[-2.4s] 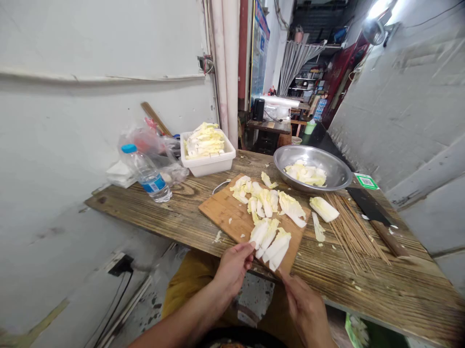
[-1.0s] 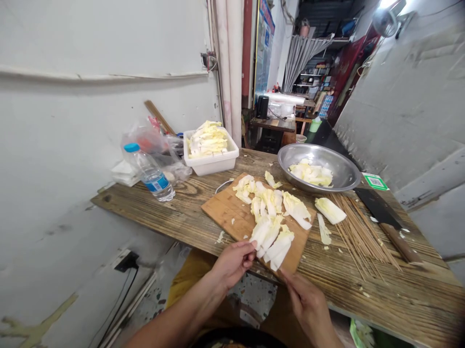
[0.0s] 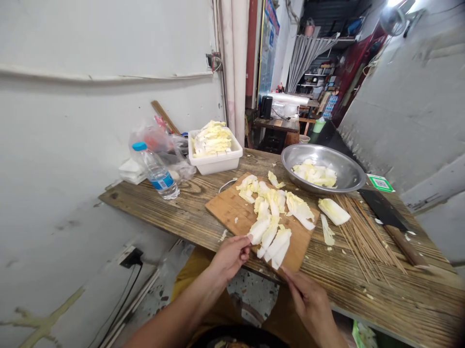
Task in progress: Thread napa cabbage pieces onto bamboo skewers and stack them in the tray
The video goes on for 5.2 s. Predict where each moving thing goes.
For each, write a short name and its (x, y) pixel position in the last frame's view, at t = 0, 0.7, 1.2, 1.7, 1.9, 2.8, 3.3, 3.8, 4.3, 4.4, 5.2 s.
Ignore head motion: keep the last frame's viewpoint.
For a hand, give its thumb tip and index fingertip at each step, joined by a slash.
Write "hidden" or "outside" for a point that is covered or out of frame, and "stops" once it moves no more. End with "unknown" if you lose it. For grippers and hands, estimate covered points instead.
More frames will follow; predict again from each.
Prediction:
left hand: (254, 237)/(251, 240) (250, 235)/(248, 237) (252, 235)/(253, 238) (257, 239)/(254, 245) (259, 241)/(255, 249) (256, 238)/(252, 244) (258, 239)/(253, 245) (257, 238)/(252, 244) (256, 237)/(250, 244) stops
right hand: (291, 282)/(280, 270) (287, 280)/(276, 267) (286, 279)/(275, 266) (286, 281)/(275, 266) (288, 281)/(275, 266) (282, 275)/(269, 265) (283, 274)/(271, 268) (280, 271)/(270, 265) (277, 270)/(267, 261) (275, 270)/(266, 262) (269, 261)/(262, 265)

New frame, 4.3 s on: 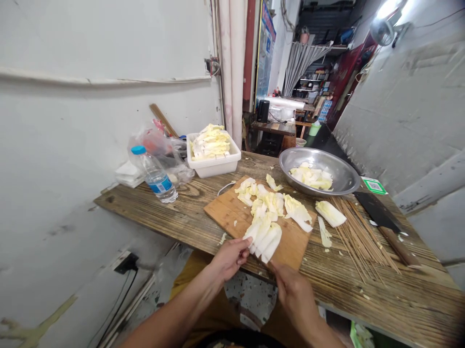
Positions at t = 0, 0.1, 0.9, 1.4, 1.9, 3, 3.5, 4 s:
left hand: (255, 240)/(249, 246) (255, 240)/(248, 246) (254, 239)/(247, 246) (256, 237)/(251, 244) (244, 217)/(254, 210) (281, 257)/(280, 235) (278, 252)/(277, 231) (265, 243)/(265, 220)
right hand: (276, 272)/(266, 263) (274, 273)/(265, 265) (268, 263)/(261, 268) (273, 271)/(264, 259) (298, 251)/(289, 254) (291, 279)/(284, 262) (288, 269)/(280, 255) (290, 263)/(284, 265)

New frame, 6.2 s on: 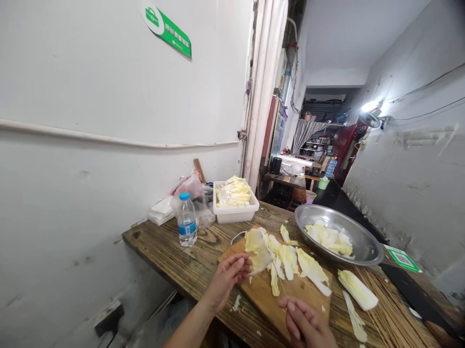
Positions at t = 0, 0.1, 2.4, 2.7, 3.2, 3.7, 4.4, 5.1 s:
bamboo skewer with napa cabbage pieces: (259, 250) (260, 231) (245, 157) (245, 180) (260, 250) outside (303, 344) outside
left hand: (243, 259)/(248, 257) (239, 252)/(242, 249) (255, 275)/(259, 270) (245, 269)/(251, 260) (268, 281)/(276, 268) (284, 303)/(287, 302) (287, 302)/(283, 299) (298, 319)/(296, 313)
right hand: (288, 295)/(278, 299) (286, 266)/(278, 271) (256, 166)/(257, 169) (277, 193)/(274, 198) (288, 312)/(283, 323) (302, 335)/(298, 294) (323, 337)/(310, 321) (333, 343)/(316, 328)

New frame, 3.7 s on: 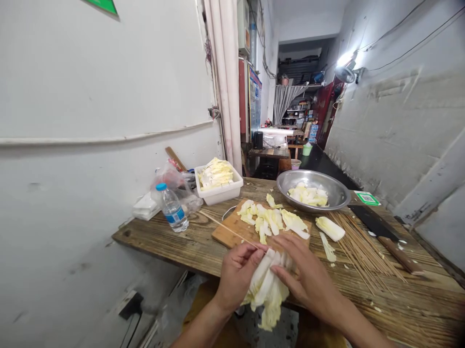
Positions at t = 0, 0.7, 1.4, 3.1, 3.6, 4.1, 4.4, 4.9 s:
bamboo skewer with napa cabbage pieces: (267, 281) (286, 275) (292, 282) (225, 146) (220, 163) stops
left hand: (262, 249)/(265, 248) (269, 249)/(267, 248) (278, 258)/(277, 255) (223, 142)/(223, 144) (218, 146)/(218, 149) (236, 160)/(227, 160) (287, 227)/(292, 223) (308, 227)/(306, 226)
right hand: (278, 267)/(274, 240) (297, 265)/(290, 258) (304, 266)/(293, 261) unknown

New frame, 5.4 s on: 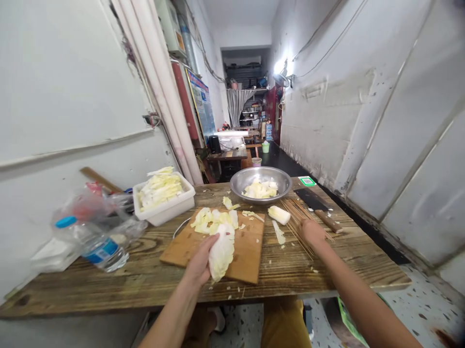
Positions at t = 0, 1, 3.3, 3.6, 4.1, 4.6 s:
large napa cabbage leaf: (222, 252) (217, 265) (240, 253) stops
cleaver with wooden handle: (313, 202) (313, 202) (289, 261) (279, 276) (277, 274) (275, 272)
single bamboo skewer: hidden (253, 238) (332, 304) (315, 318) (318, 323) (322, 328)
left hand: (222, 235)/(227, 233) (211, 248)/(208, 243) (248, 268)/(252, 265) stops
right hand: (297, 224)/(300, 220) (266, 248)/(262, 245) (322, 300)/(317, 288) (311, 313)/(308, 309) unknown

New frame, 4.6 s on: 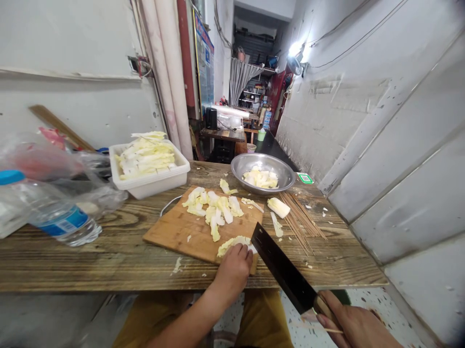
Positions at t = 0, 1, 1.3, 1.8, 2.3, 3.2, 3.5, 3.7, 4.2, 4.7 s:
large napa cabbage leaf: (234, 245) (243, 245) (245, 243) (236, 266) (213, 278) (223, 276) (223, 275) (225, 277) (226, 280) (229, 278)
cleaver with wooden handle: (286, 271) (329, 214) (320, 212) stops
single bamboo skewer: (332, 331) (360, 245) (346, 237) (303, 260) (266, 264) (277, 274) (277, 275) (281, 277) (294, 279) (289, 272)
left hand: (247, 259)/(252, 255) (244, 253)/(245, 232) (248, 253)/(247, 232) (243, 247)/(240, 245) (219, 249)/(217, 248) (223, 257)/(221, 251) (223, 259)/(222, 254) (224, 261)/(224, 256) (231, 264)/(232, 261) (235, 267)/(241, 266)
right hand: (319, 315)/(315, 318) (340, 236)/(342, 231) (328, 231)/(332, 228) (286, 249)/(282, 256) (256, 262)/(244, 249) (264, 272)/(247, 258) (264, 274)/(247, 260) (267, 276)/(249, 261) (274, 280)/(255, 265) (270, 274)/(254, 265)

